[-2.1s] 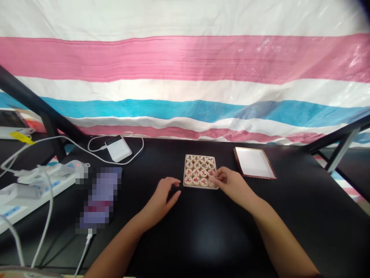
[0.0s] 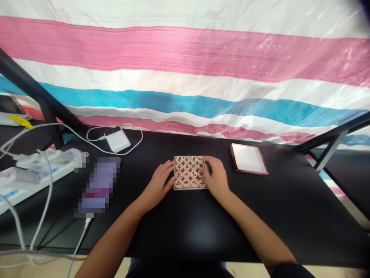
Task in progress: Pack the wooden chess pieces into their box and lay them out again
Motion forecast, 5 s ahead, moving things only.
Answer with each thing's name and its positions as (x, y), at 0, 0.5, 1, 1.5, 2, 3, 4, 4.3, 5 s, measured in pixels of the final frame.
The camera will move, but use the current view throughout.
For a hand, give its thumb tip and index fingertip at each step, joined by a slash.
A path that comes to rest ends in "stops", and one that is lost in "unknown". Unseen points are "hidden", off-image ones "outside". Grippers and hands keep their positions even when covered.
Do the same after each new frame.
Chinese chess box lid: (249, 159) (249, 159) (249, 159) (249, 159) (249, 159) (236, 152) (190, 170) stops
left hand: (174, 177)/(178, 167) (166, 174)/(168, 175) (179, 185)/(181, 181) (181, 185)/(184, 179) (181, 187)/(183, 179) (169, 179)/(173, 173) (181, 179)/(172, 158) (181, 177)/(175, 159) (160, 169)/(162, 165)
right hand: (207, 165)/(201, 160) (230, 169)/(227, 166) (230, 171)/(228, 169) (199, 187)/(194, 182) (202, 185)/(198, 179) (237, 163)/(238, 163) (208, 171)/(206, 163) (206, 174)/(205, 170) (224, 167)/(220, 166)

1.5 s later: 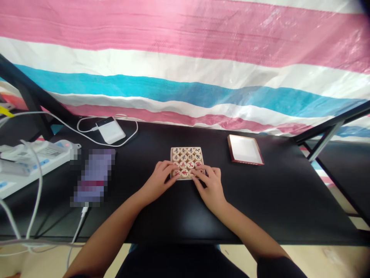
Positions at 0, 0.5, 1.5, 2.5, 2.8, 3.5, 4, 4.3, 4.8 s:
Chinese chess box lid: (245, 150) (245, 150) (233, 143) (186, 161) stops
left hand: (178, 176)/(180, 170) (177, 178)/(180, 170) (165, 170)/(170, 164) (178, 170)/(169, 149) (178, 168)/(171, 150) (156, 160)/(158, 156) (166, 169)/(167, 173) (166, 168)/(168, 162) (175, 185)/(180, 164)
right hand: (195, 178)/(190, 172) (199, 175)/(195, 170) (234, 153)/(235, 154) (204, 162)/(203, 154) (203, 164)/(202, 161) (221, 157)/(217, 157) (211, 162)/(208, 165) (208, 162)/(202, 165) (203, 166)/(201, 156)

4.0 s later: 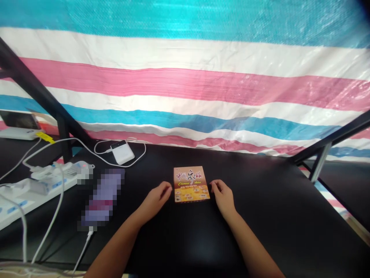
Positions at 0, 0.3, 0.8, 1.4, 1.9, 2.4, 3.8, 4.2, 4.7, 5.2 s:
Chinese chess box lid: (191, 184) (191, 183) (190, 183) (176, 164) stops
left hand: (172, 189)/(172, 193) (171, 188)/(173, 182) (180, 206)/(184, 184) (162, 177)/(168, 164) (163, 191)/(161, 194) (167, 196)/(165, 197) stops
right hand: (214, 182)/(211, 185) (211, 182)/(205, 185) (206, 186)/(204, 176) (188, 167)/(188, 160) (212, 179)/(212, 186) (213, 185)/(216, 193) (211, 186)/(214, 194) stops

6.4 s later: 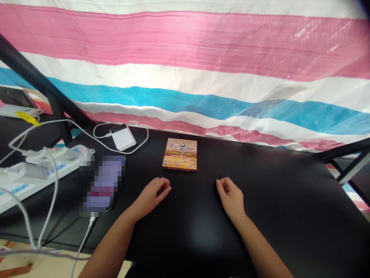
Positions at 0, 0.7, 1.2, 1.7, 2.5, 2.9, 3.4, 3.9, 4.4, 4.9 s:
square box tray of chess pieces: hidden hidden hidden hidden (182, 163) (182, 163) (190, 162) (194, 164) (216, 169) (217, 171)
Chinese chess box lid: (180, 154) (180, 154) (180, 154) (180, 154) (204, 164) (199, 164) (153, 151) (161, 159) (184, 160) (184, 162)
left hand: (170, 188)/(168, 190) (169, 189)/(168, 191) (169, 189)/(169, 191) (169, 189)/(168, 190) (193, 186)/(190, 161) (180, 178)/(185, 163) (137, 161)/(142, 167) (145, 163)/(148, 168) (168, 164)/(168, 160) (85, 227)/(73, 227)

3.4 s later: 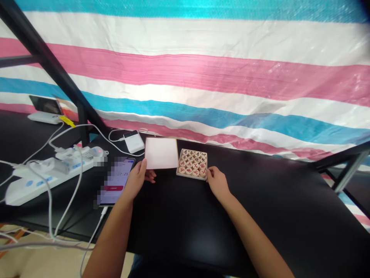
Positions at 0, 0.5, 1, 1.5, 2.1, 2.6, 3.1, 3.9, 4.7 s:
square box tray of chess pieces: (193, 164) (196, 166) (216, 172) stops
Chinese chess box lid: (161, 153) (167, 161) (187, 163) stops
smartphone with lit screen: (116, 181) (116, 181) (116, 181) (116, 181) (116, 181) (116, 181) (116, 181) (124, 182) (130, 177)
white phone charging cable: (97, 227) (97, 227) (97, 227) (97, 227) (94, 222) (90, 224) (92, 223) (105, 215) (118, 208)
left hand: (148, 160)/(151, 167) (154, 162)/(155, 169) (173, 165)/(173, 162) (101, 215)/(90, 215) (104, 214)/(102, 218) (96, 220)/(94, 225) (98, 219)/(96, 224) (114, 206)/(113, 219) (122, 201)/(124, 216)
right hand: (208, 171)/(206, 172) (211, 173)/(211, 176) (232, 180)/(231, 183) (176, 178)/(175, 178) (133, 158)/(132, 164) (140, 163)/(138, 171) (145, 168)/(140, 169) (144, 169)/(128, 180) (145, 163)/(118, 175)

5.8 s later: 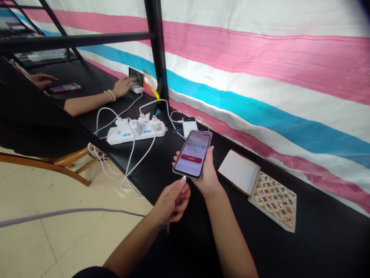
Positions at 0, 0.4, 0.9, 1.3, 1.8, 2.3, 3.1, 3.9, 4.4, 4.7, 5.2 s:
square box tray of chess pieces: (275, 200) (275, 200) (275, 200) (275, 200) (275, 200) (275, 200) (276, 199) (304, 222) (310, 222) stops
Chinese chess box lid: (239, 172) (239, 172) (239, 172) (239, 172) (239, 172) (239, 172) (238, 172) (240, 177) (238, 177) (237, 176) (240, 159)
smartphone with lit screen: (193, 154) (188, 157) (177, 159) stops
white phone charging cable: (183, 181) (179, 183) (143, 209) (145, 207) (158, 186) stops
left hand: (185, 179)/(184, 192) (182, 179)/(179, 192) (170, 174)/(165, 185) (178, 175)/(172, 183) (225, 198)/(217, 204) (224, 190)/(221, 195) (235, 186)/(237, 190) (235, 191)/(238, 195) (233, 192)/(237, 195) (231, 190)/(234, 192) (234, 170)/(235, 172)
right hand: (213, 147)/(185, 148) (206, 150)/(178, 155) (189, 155)/(180, 172) (237, 199)/(232, 217) (305, 223)/(299, 235) unknown

